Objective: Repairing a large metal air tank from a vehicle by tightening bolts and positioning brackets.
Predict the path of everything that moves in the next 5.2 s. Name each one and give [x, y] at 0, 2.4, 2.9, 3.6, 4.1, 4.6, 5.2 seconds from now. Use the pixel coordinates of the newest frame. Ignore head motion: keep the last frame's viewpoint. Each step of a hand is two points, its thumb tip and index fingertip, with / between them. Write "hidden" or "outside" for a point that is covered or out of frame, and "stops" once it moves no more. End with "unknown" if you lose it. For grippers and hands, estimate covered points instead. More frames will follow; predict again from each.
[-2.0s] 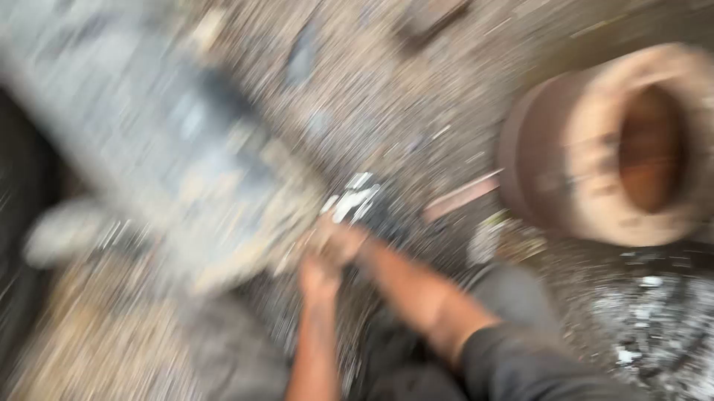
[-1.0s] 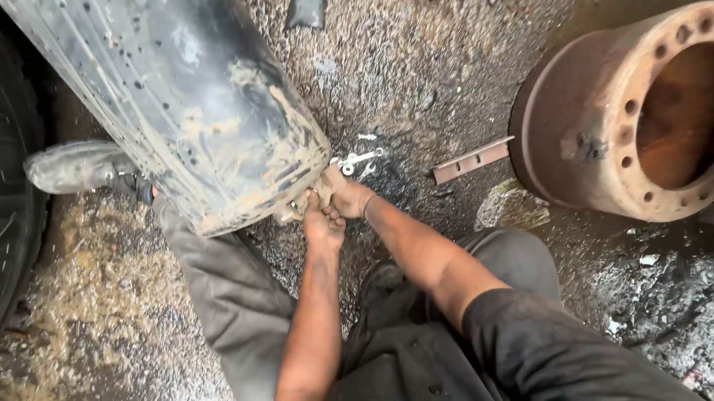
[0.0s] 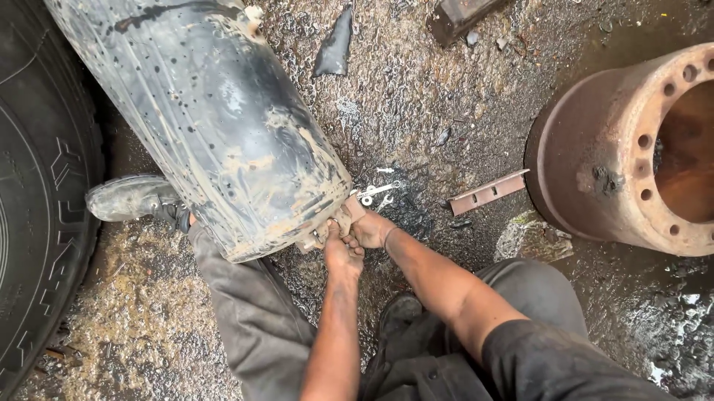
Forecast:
large dark metal air tank: [206, 111] [261, 121] [281, 118] [282, 146] [275, 131] [289, 133] [274, 138]
rusty slotted angle bracket: [347, 213] [369, 229] [374, 218] [378, 214] [368, 215] [361, 217] [366, 222]
left hand: [329, 221]/[344, 225] [351, 240]/[349, 233] [328, 230]/[335, 224] [335, 231]/[337, 224] stops
right hand: [341, 203]/[335, 225] [298, 43]/[290, 23] unknown

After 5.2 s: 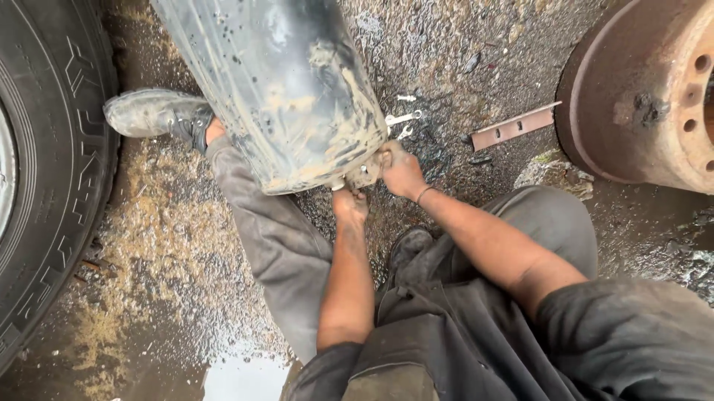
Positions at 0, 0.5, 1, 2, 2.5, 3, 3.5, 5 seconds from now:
large dark metal air tank: [273, 72] [288, 97] [300, 119] [296, 131] [305, 137] [318, 141] [312, 146] [265, 111]
rusty slotted angle bracket: [369, 169] [380, 152] [384, 163] [383, 166] [386, 167] [372, 174] [371, 174] [353, 166]
left hand: [339, 177]/[346, 174] [341, 172]/[348, 172] [362, 170]/[356, 171] [362, 173]/[353, 170] [367, 171]/[362, 170] [362, 171]/[357, 167] [359, 172]/[356, 169] [346, 173]/[349, 177]
right hand: [385, 151]/[384, 149] [403, 148]/[401, 141] [373, 162]/[368, 164] [375, 155]/[365, 165] [378, 159]/[370, 165] [371, 165]/[362, 166] [369, 163]/[361, 166] [394, 151]/[389, 157]

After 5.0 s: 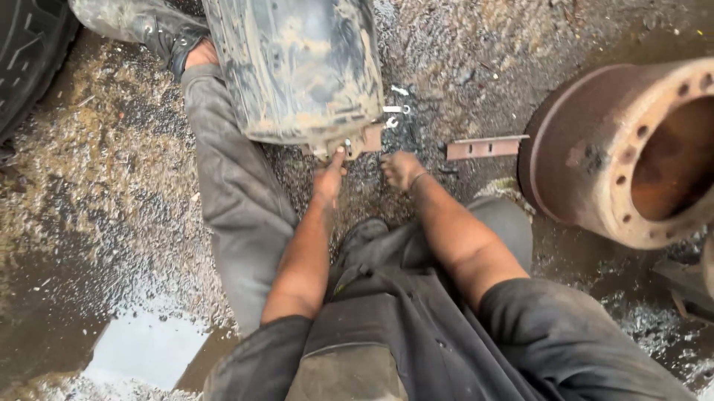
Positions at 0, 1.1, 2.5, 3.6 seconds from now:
large dark metal air tank: [296, 61] [328, 104] [328, 104] outside
rusty slotted angle bracket: [359, 141] [373, 146] [373, 146] [397, 31]
left hand: [342, 152]/[342, 159] [305, 227]/[293, 223] [353, 164]/[353, 165] [379, 66]/[371, 63]
right hand: [384, 154]/[379, 157] [397, 178]/[398, 169] [420, 78]/[423, 70] outside

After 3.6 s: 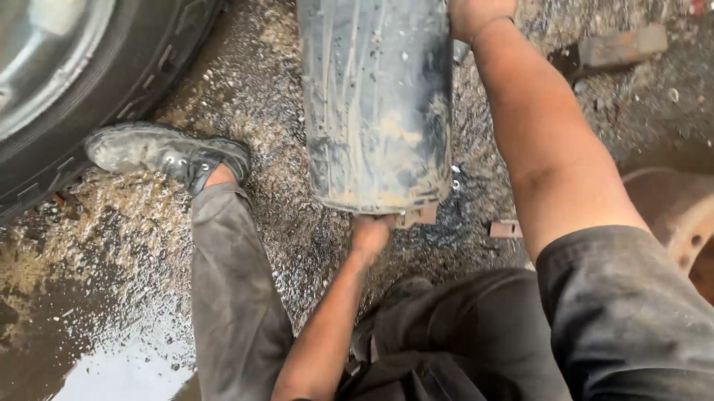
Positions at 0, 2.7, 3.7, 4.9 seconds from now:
large dark metal air tank: [377, 89] [270, 111] [265, 112] [273, 95]
rusty slotted angle bracket: [413, 216] [258, 188] [235, 195] [203, 186]
left hand: [395, 217]/[389, 206] [230, 186]/[254, 156] [245, 174]/[259, 158] [240, 177]/[250, 155]

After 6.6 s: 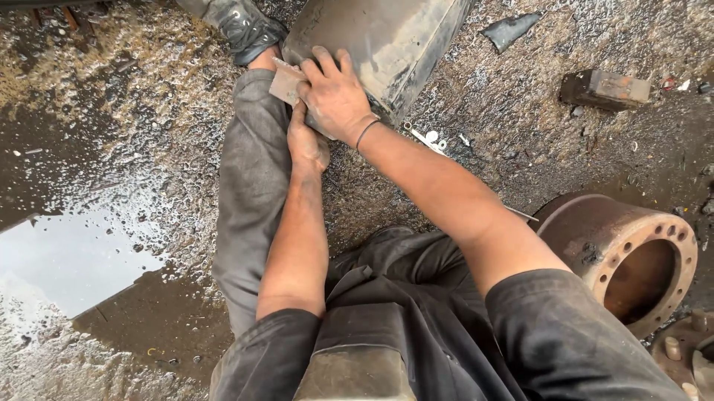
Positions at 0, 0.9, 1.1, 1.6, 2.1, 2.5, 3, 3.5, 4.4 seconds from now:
large dark metal air tank: [382, 42] [376, 35] [376, 32] [378, 31] [384, 26] [383, 24] [387, 18] [389, 22] [390, 10]
rusty slotted angle bracket: [288, 85] [287, 84] [310, 91] [307, 89] stops
left hand: [298, 101]/[313, 88] [293, 102]/[311, 91] [313, 102]/[329, 100] [318, 100]/[335, 102] stops
right hand: [309, 99]/[310, 87] [314, 111]/[312, 87] [342, 112]/[346, 100] [340, 110]/[341, 102] [337, 114]/[343, 99] [342, 117]/[340, 100] [339, 119]/[343, 101] [338, 115]/[338, 99] [345, 115]/[345, 97]

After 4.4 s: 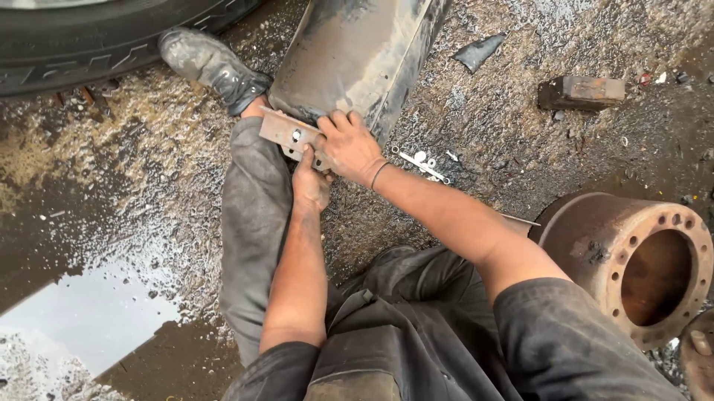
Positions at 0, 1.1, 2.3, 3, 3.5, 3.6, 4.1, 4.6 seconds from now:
large dark metal air tank: [357, 60] [359, 52] [356, 83] [350, 91] [341, 79] stops
rusty slotted angle bracket: [293, 134] [294, 130] [299, 138] [311, 143] [320, 124] stops
left hand: [307, 145]/[323, 145] [307, 143]/[322, 140] [309, 148]/[326, 149] [320, 151]/[327, 151] [323, 147]/[315, 149] [330, 149]/[319, 153] [393, 183]/[393, 181] [350, 180]/[354, 179]
right hand: [328, 155]/[325, 140] [329, 152]/[329, 140] [332, 158]/[328, 145] [356, 153]/[354, 138] [365, 191]/[364, 192] [365, 193]/[365, 194] [392, 173]/[385, 180] [462, 172]/[464, 166]

